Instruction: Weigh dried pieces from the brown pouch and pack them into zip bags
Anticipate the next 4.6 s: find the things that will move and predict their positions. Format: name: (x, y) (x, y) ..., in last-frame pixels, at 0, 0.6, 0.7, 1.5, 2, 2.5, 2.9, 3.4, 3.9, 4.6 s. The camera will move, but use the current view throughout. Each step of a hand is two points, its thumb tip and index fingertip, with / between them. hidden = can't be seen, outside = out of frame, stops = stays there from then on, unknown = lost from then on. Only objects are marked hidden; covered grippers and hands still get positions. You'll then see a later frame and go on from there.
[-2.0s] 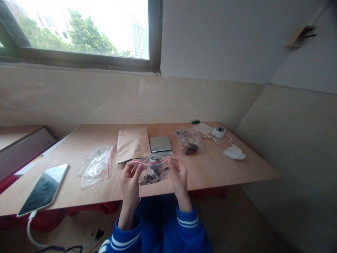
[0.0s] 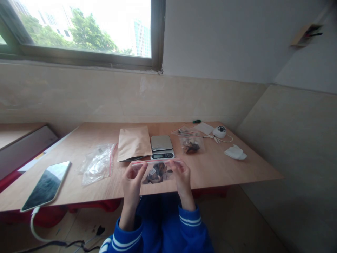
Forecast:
clear zip bag of dried pieces: (156, 173) (155, 176) (155, 176) (155, 177) (155, 176) (154, 177) (155, 177) (154, 177) (154, 175) (194, 151)
left hand: (147, 164)/(145, 164) (150, 166)/(148, 168) (150, 166)/(149, 167) (152, 166)/(152, 165) (152, 166)/(151, 167) (154, 166)/(152, 164) (154, 165)/(153, 165) (154, 167)/(154, 166) (152, 163)/(153, 165) (137, 160)/(142, 160)
right hand: (170, 161)/(168, 163) (164, 163)/(163, 164) (164, 163)/(163, 164) (162, 165)/(160, 161) (162, 164)/(161, 168) (160, 165)/(159, 164) (161, 164)/(159, 165) (158, 165)/(156, 164) (164, 160)/(157, 162) (205, 141)/(207, 144)

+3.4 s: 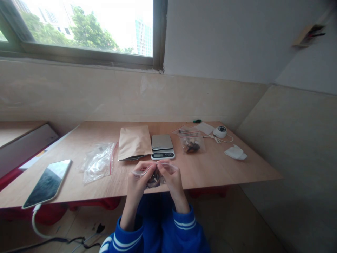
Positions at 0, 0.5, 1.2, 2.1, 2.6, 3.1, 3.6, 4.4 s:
clear zip bag of dried pieces: (155, 176) (155, 174) (195, 151) stops
left hand: (155, 166)/(155, 165) (153, 162)/(153, 164) (138, 159)/(142, 159) (131, 151)/(135, 147) (134, 150)/(136, 148) (136, 151)/(137, 148) (136, 145)/(137, 144) (137, 141)/(137, 139)
right hand: (159, 164)/(157, 163) (164, 159)/(158, 162) (206, 141)/(208, 144) (135, 166)/(130, 161) (137, 152)/(133, 150) (136, 154)/(130, 153) (137, 157)/(130, 155) (159, 145)/(159, 140)

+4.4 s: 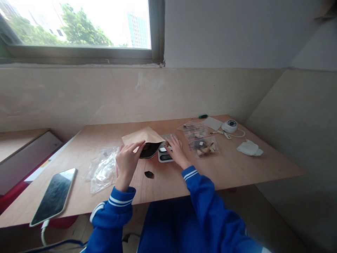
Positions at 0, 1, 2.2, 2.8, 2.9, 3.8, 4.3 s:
brown paper pouch: (143, 139) (137, 144) (138, 148) (138, 145) stops
dark dried piece: (149, 174) (167, 146) stops
tan and dark dried piece: hidden hidden hidden (151, 164) (158, 159) (177, 142) (183, 144)
curved dark dried piece: hidden hidden hidden (145, 168) (152, 182) (158, 158) (161, 148)
left hand: (143, 145)/(142, 142) (132, 153)/(131, 151) (133, 156)/(133, 154) (132, 154)/(131, 152) (132, 154)/(131, 152) (173, 225)/(180, 220) (164, 152)/(162, 146)

